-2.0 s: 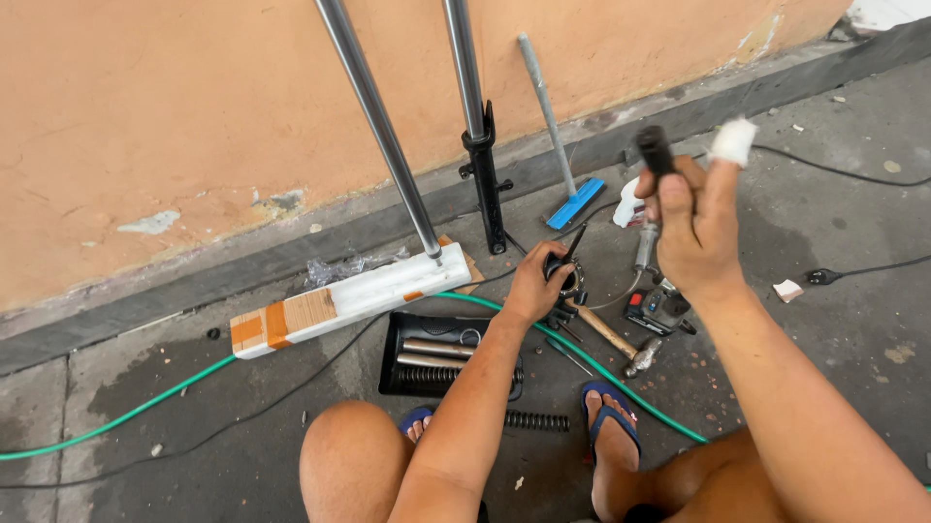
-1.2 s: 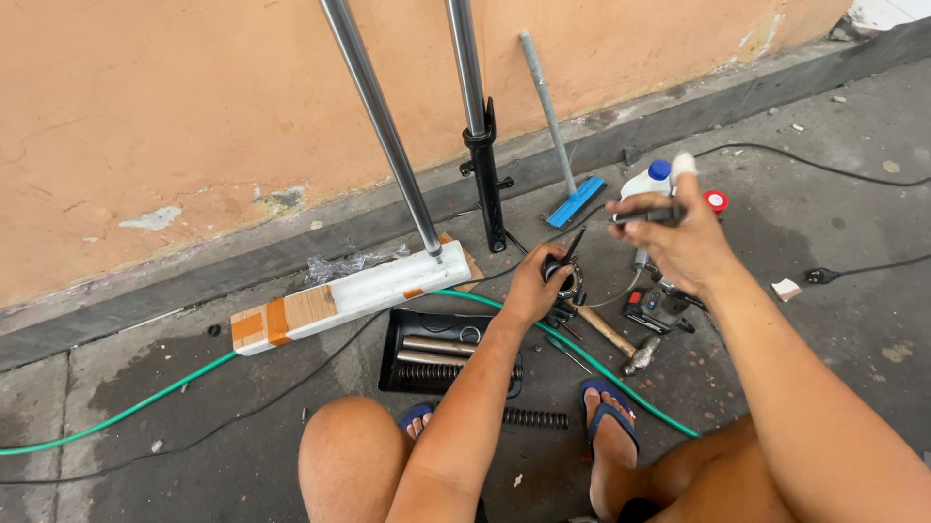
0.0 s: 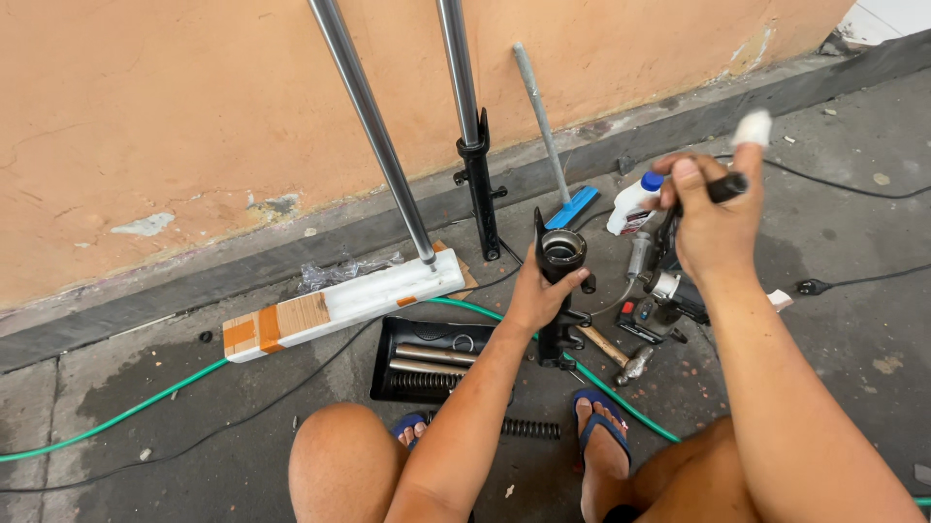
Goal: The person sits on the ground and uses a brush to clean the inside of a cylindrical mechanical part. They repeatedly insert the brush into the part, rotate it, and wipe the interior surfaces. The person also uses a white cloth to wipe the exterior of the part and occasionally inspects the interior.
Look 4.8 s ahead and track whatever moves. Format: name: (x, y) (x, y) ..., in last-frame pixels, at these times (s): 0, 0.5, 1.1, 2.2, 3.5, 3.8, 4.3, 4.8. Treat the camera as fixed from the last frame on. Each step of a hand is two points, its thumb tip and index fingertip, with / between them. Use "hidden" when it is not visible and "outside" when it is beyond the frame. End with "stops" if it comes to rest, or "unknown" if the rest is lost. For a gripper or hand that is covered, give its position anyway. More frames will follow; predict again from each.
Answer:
black fork outer tube: (559, 279) (569, 273) (580, 259) (556, 224) (563, 256) (555, 260) (547, 259) (556, 259)
black deep socket: (723, 189) (637, 222) (647, 220) (638, 223) (626, 234) (609, 242) (607, 233) (604, 204)
thin black metal rod: (665, 235) (644, 287) (644, 284) (618, 265) (633, 286) (620, 289) (603, 282) (570, 232)
left hand: (584, 271)/(562, 242) (605, 270)/(574, 238) (612, 269)/(574, 229) (576, 231)/(570, 203) (584, 270)/(555, 224) (575, 276)/(546, 234) (575, 271)/(534, 229) (580, 266)/(551, 242)
right hand: (678, 163)/(719, 145) (601, 224)/(617, 219) (611, 224)/(617, 204) (596, 224)/(606, 176) (589, 242)/(614, 244) (581, 251)/(601, 249) (588, 244)/(599, 232) (580, 199)/(596, 192)

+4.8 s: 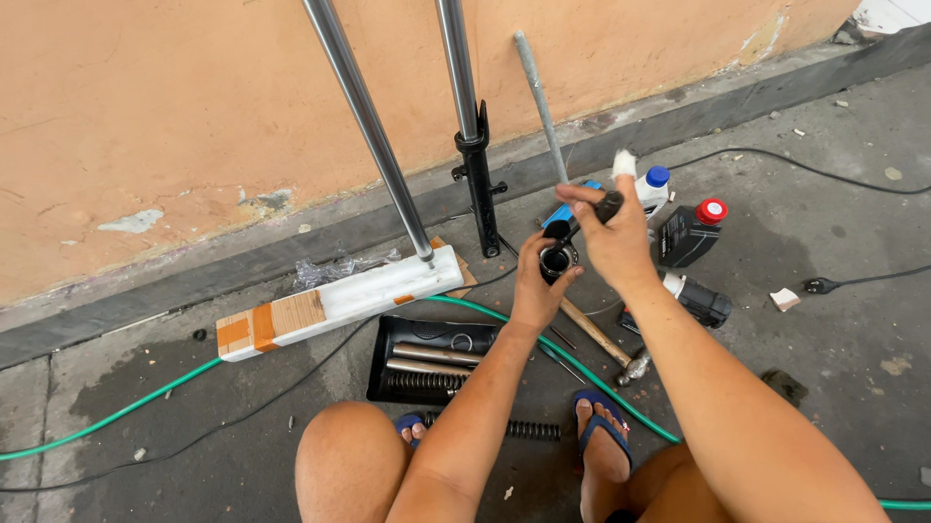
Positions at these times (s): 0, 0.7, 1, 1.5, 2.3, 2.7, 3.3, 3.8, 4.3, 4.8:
black deep socket: (607, 206) (582, 220) (641, 187) (580, 203) (615, 171) (614, 171) (614, 217) (703, 199) (632, 215) (631, 215)
thin black metal rod: (570, 235) (555, 236) (558, 236) (556, 236) (557, 236) (559, 231) (570, 238) (628, 224) (644, 287) (645, 289)
left hand: (581, 269)/(551, 243) (559, 248)/(552, 238) (558, 248)/(549, 241) (558, 247)/(549, 240) (557, 249)/(548, 242) (555, 248)/(548, 241) (582, 267)/(557, 248) (569, 268)/(531, 239) (595, 269)/(564, 218) (592, 267)/(561, 213)
right hand: (582, 201)/(598, 193) (553, 216)/(562, 210) (605, 173)/(627, 179) (582, 215)/(600, 216) (616, 186)/(621, 183) (606, 182)/(626, 171) (577, 205)/(597, 200) (662, 170)/(680, 164) (590, 217)/(613, 195) (586, 213)/(609, 191)

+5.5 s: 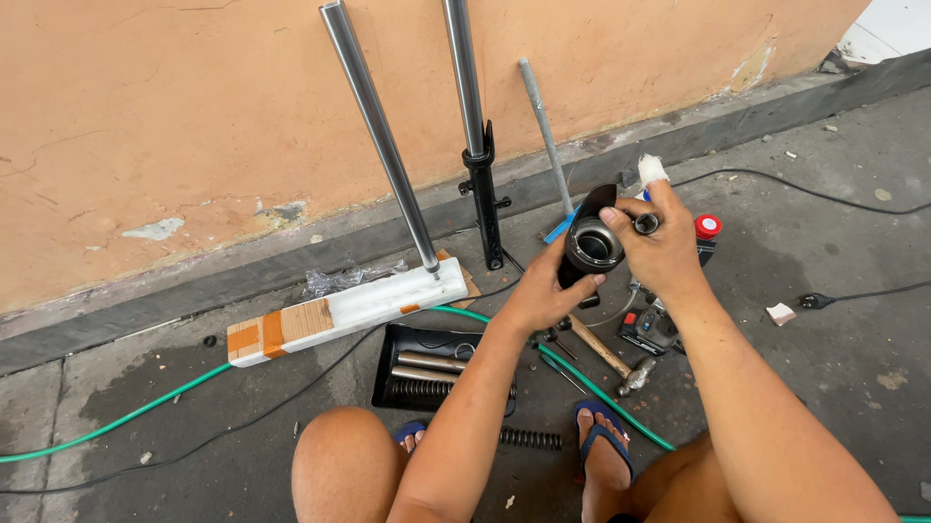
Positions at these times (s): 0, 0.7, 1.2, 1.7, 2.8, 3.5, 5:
black fork outer tube: (588, 253) (586, 257) (575, 251) (549, 265) (553, 265) (566, 256) (571, 266)
black deep socket: (646, 224) (652, 227) (650, 239) (614, 252) (610, 250) (611, 227) (647, 205)
thin black metal rod: hidden hidden hidden hidden hidden (590, 255) (565, 249)
left hand: (604, 282)/(590, 228) (603, 277)/(578, 231) (593, 259)/(578, 220) (576, 275)/(533, 226) (570, 278)/(540, 217) (589, 272)/(553, 225) (567, 256)/(559, 254)
right hand: (610, 210)/(626, 199) (604, 218)/(612, 199) (588, 239)/(600, 189) (559, 266)/(570, 209) (554, 281)/(578, 214) (581, 224)/(601, 218) (609, 194)/(646, 187)

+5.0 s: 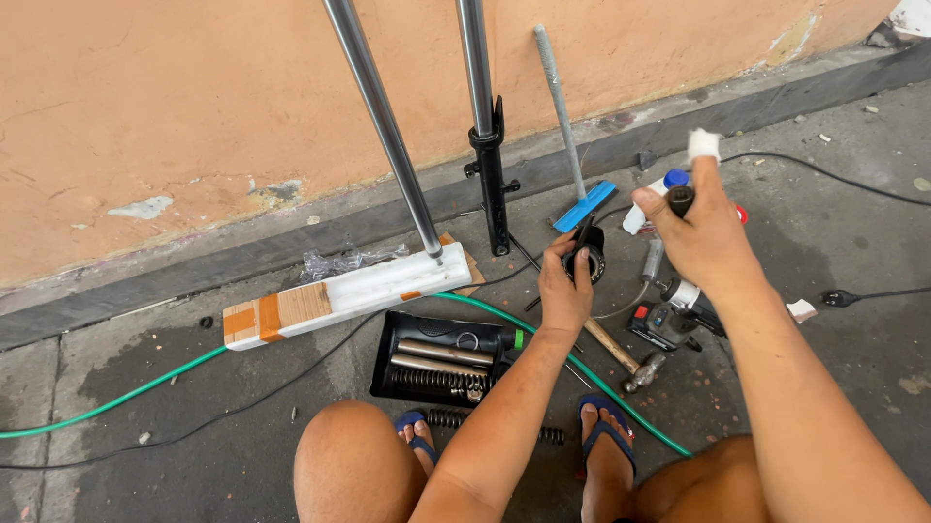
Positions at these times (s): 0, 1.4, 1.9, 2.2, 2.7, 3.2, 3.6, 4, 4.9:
black deep socket: (678, 200) (633, 216) (705, 188) (669, 183) (673, 234) (653, 243) (673, 245) (656, 252) (635, 239)
thin black metal rod: (579, 243) (589, 249) (593, 247) (592, 249) (592, 250) (605, 246) (620, 247) (613, 251) (592, 259)
left hand: (581, 250)/(572, 247) (590, 257)/(580, 253) (592, 262)/(584, 254) (590, 257)/(581, 253) (591, 257)/(583, 252) (627, 280)/(582, 252) (626, 282)/(582, 253) (625, 275)/(591, 253) (594, 268)/(589, 257)
right hand: (635, 188)/(677, 179) (625, 230)/(643, 225) (704, 222)/(745, 168) (660, 204)/(687, 188) (632, 213)/(654, 204) (623, 223)/(634, 211) (641, 224)/(650, 216) (631, 231)/(638, 224) (632, 260)/(646, 245)

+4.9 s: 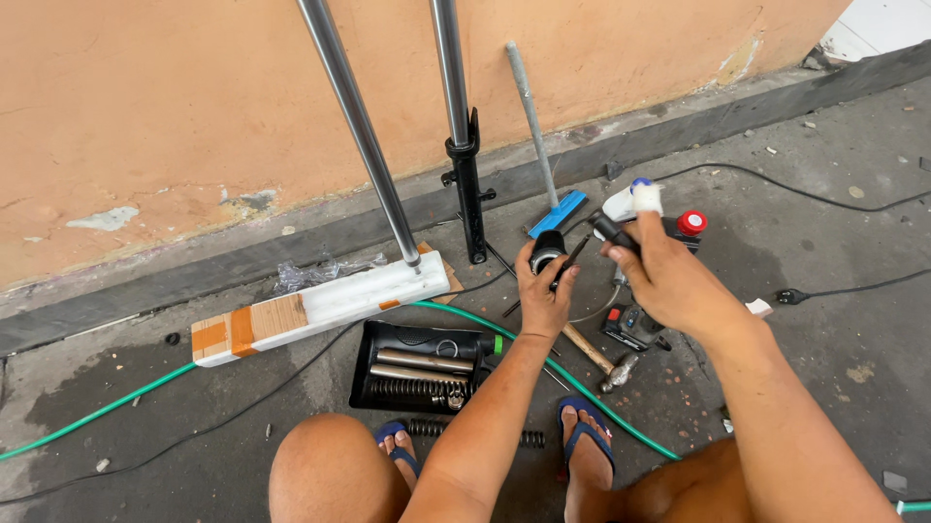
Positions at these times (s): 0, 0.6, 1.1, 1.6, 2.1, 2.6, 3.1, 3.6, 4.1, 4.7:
black fork outer tube: (548, 257) (555, 257) (559, 256) (573, 256) (569, 264) (557, 274) (568, 266) (562, 273) (568, 266) (575, 265)
black deep socket: (614, 234) (680, 212) (653, 186) (648, 227) (663, 217) (677, 215) (648, 218) (613, 228) (614, 224) (625, 212)
thin black metal rod: (572, 259) (578, 259) (581, 257) (586, 256) (614, 223) (616, 222) (602, 225) (576, 243) (574, 247) (570, 248)
left hand: (574, 267)/(568, 257) (580, 267)/(574, 258) (582, 266)/(577, 258) (590, 267)/(589, 257) (593, 285)/(555, 242) (584, 269)/(549, 223) (599, 281)/(565, 232) (588, 291)/(554, 249) (569, 256)/(564, 242) (571, 259)/(565, 252)
right hand: (612, 253)/(624, 240) (671, 237)/(654, 243) (652, 208)/(662, 197) (601, 234)/(644, 208) (625, 202)/(667, 181) (635, 192)/(684, 176) (611, 199)/(644, 180) (585, 219)/(598, 212) (583, 219)/(597, 212) (622, 229)/(639, 218)

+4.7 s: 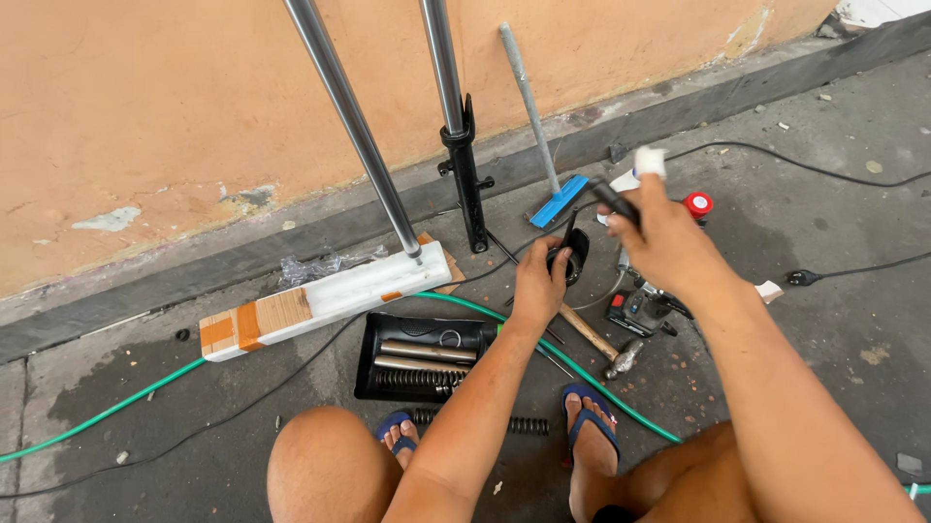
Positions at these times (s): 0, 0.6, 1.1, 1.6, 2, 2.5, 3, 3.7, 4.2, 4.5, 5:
black fork outer tube: (570, 256) (577, 258) (578, 260) (577, 261) (569, 263) (547, 266) (557, 263) (561, 265) (564, 278) (553, 259) (535, 226)
black deep socket: (615, 202) (603, 201) (593, 201) (644, 211) (600, 229) (695, 189) (762, 189) (764, 190) (760, 195) (736, 207) (672, 218)
thin black metal rod: (564, 238) (570, 237) (574, 237) (569, 240) (572, 243) (612, 191) (675, 160) (678, 162) (676, 177) (670, 256) (622, 290)
left hand: (566, 250)/(559, 242) (569, 252)/(564, 246) (568, 253)/(565, 245) (567, 255)/(562, 246) (572, 258)/(558, 245) (569, 271)/(531, 230) (579, 263)/(546, 217) (580, 283)/(544, 218) (561, 298)/(528, 217) (586, 301)/(540, 224) (590, 234)/(572, 201)
right hand: (612, 220)/(630, 208) (623, 195)/(636, 192) (592, 221)/(614, 222) (597, 207)/(639, 176) (569, 227)/(589, 220) (644, 170)/(675, 162) (757, 143)/(789, 124) (765, 146)/(789, 126) (761, 152)/(777, 151) (706, 174)/(733, 124) (618, 237)/(636, 159)

